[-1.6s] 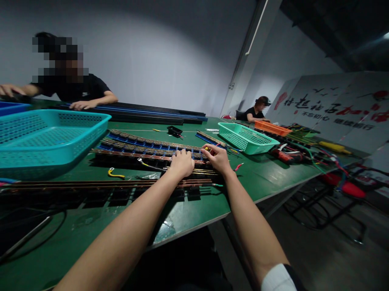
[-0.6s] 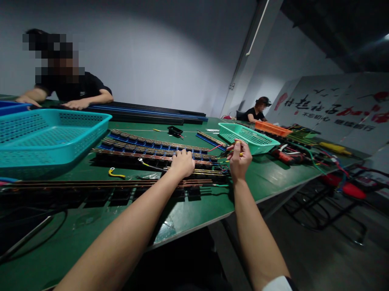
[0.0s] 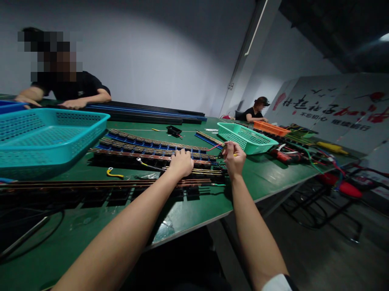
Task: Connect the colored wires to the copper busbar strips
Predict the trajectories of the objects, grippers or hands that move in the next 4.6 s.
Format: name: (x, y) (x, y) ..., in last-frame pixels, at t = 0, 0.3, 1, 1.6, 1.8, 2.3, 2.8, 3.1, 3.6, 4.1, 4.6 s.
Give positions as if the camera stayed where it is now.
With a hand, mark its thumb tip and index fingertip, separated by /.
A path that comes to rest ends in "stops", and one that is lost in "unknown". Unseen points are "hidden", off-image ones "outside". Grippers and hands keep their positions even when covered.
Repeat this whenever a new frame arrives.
yellow-handled pliers: (230, 152) (218, 157) (221, 156) (231, 153) (233, 155) (234, 164) (219, 169) (211, 173) (221, 170) (233, 170) (234, 170)
right hand: (229, 142)/(224, 144) (209, 152)/(207, 154) (213, 150)/(212, 151) (235, 142)/(230, 144) (237, 146)/(233, 144) (239, 161)/(235, 156) (211, 169)/(209, 165) (204, 174)/(202, 170) (215, 168)/(213, 164) (244, 160)/(236, 160) (242, 167)/(238, 161)

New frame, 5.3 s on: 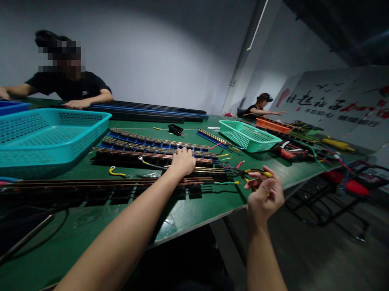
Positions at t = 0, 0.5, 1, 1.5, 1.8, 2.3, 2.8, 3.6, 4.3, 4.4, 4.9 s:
yellow-handled pliers: (253, 176) (250, 170) (229, 179) (229, 178) (245, 175) (250, 174) (255, 174) (249, 192) (231, 204) (235, 201) (245, 192)
right hand: (273, 178)/(264, 167) (261, 165)/(253, 162) (224, 181)/(221, 181) (224, 182)/(222, 181) (252, 169)/(245, 169) (271, 168)/(260, 167) (265, 176)/(269, 164) (261, 193)/(262, 176) (224, 206)/(221, 195) (229, 201)/(227, 191) (264, 193)/(258, 184)

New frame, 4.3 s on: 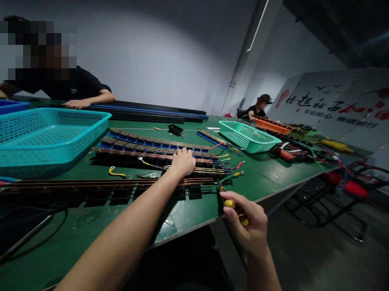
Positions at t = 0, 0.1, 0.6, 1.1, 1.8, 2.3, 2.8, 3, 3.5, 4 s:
yellow-handled pliers: (231, 205) (235, 201) (245, 193) (249, 143) (222, 140) (212, 146) (204, 154) (208, 150) (220, 144) (236, 143)
right hand: (224, 206)/(221, 195) (229, 202)/(227, 192) (264, 194)/(258, 185) (254, 140)/(253, 130) (220, 136)/(221, 134) (206, 145)/(207, 145) (198, 154)/(198, 153) (202, 149)/(202, 148) (217, 138)/(217, 140) (233, 137)/(237, 132)

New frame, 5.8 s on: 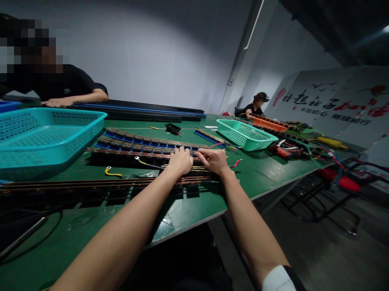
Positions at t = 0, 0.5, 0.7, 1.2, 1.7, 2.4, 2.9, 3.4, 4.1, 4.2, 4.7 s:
yellow-handled pliers: (206, 156) (213, 153) (227, 148) (234, 149) (239, 162) (214, 166) (209, 170) (232, 167) (239, 167) (246, 170) (246, 172)
right hand: (198, 153)/(199, 158) (204, 147)/(204, 149) (223, 138)/(221, 140) (239, 140)/(236, 139) (250, 159)/(244, 153) (208, 167)/(205, 163) (205, 170)/(203, 166) (240, 157)/(236, 156) (249, 165)/(249, 161) (257, 170)/(257, 164) (255, 170)/(253, 164)

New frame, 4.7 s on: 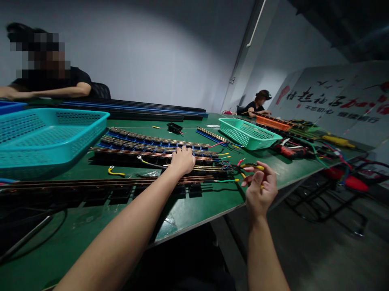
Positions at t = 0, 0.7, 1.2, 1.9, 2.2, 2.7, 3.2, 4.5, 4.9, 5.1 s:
yellow-handled pliers: (250, 171) (228, 181) (230, 177) (250, 172) (252, 174) (251, 189) (239, 199) (249, 191) (245, 146) (228, 130)
right hand: (258, 169)/(256, 164) (223, 185)/(220, 183) (226, 180)/(224, 178) (269, 166)/(261, 167) (256, 173)/(263, 165) (261, 190)/(265, 176) (233, 199)/(233, 189) (252, 190)/(257, 181) (245, 144)/(252, 134) (225, 130)/(229, 120)

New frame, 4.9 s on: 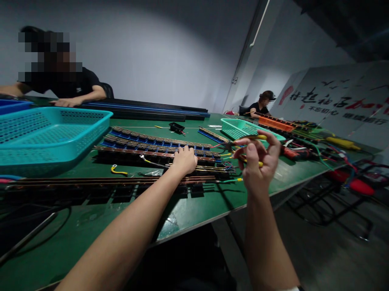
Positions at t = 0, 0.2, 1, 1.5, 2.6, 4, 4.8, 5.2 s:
yellow-handled pliers: (249, 146) (231, 131) (222, 138) (206, 148) (221, 140) (216, 154) (231, 148) (238, 148)
right hand: (249, 145)/(255, 134) (228, 130)/(232, 120) (216, 135)/(219, 135) (202, 149)/(201, 146) (216, 136)/(217, 136) (207, 149)/(205, 151) (225, 139)/(223, 142) (239, 138)/(238, 141)

